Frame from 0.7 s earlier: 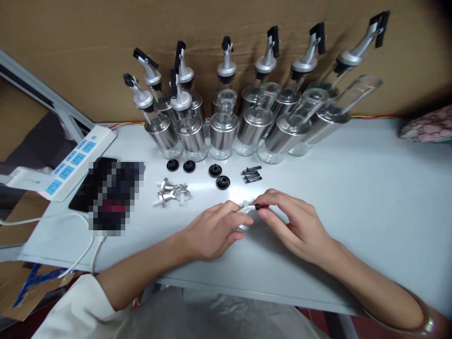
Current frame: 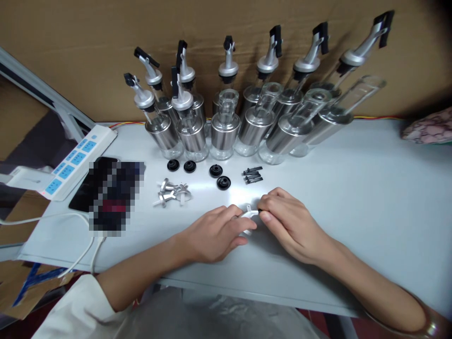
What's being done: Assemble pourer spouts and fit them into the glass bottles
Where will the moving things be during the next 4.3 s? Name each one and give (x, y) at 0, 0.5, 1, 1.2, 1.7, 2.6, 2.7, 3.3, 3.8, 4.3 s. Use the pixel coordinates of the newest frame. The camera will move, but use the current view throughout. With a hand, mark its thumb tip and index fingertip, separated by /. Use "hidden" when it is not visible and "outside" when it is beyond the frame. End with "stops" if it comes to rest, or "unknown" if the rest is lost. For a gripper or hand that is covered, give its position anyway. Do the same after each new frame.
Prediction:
silver pourer spout: (249, 216) (250, 216) (250, 214) (253, 219) (261, 202) (258, 191) (256, 193) (256, 202) (254, 207) (253, 212)
black ribbed stopper: (224, 183) (224, 183) (224, 183) (224, 183) (224, 183) (229, 188) (233, 192) (239, 200) (238, 206) (241, 210)
small black spout cap: (260, 212) hidden hidden hidden hidden (277, 196) (275, 199) (274, 205) hidden hidden
left hand: (247, 242)/(253, 229) (248, 240)/(253, 226) (247, 237)/(250, 210) (246, 235)/(254, 215) (221, 196)/(234, 183) (222, 191)/(224, 184) (226, 193)/(223, 188) (237, 211)/(231, 192) (239, 216)/(233, 204) (241, 221)/(233, 209)
right hand: (261, 211)/(260, 223) (263, 210)/(268, 227) (266, 206)/(270, 224) (257, 210)/(256, 218) (268, 204)/(265, 205) (268, 199)/(259, 187) (265, 201)/(257, 190) (260, 208)/(256, 201) (259, 214)/(253, 211) (255, 216)/(253, 214)

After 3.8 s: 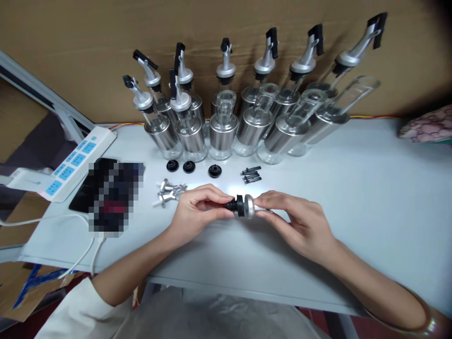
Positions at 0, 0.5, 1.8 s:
silver pourer spout: (252, 206) (252, 211) (249, 220)
left hand: (238, 215)/(232, 204) (240, 220)/(231, 208) (244, 227)/(241, 208)
right hand: (257, 212)/(251, 210) (253, 215)/(251, 213) (248, 215)/(243, 224)

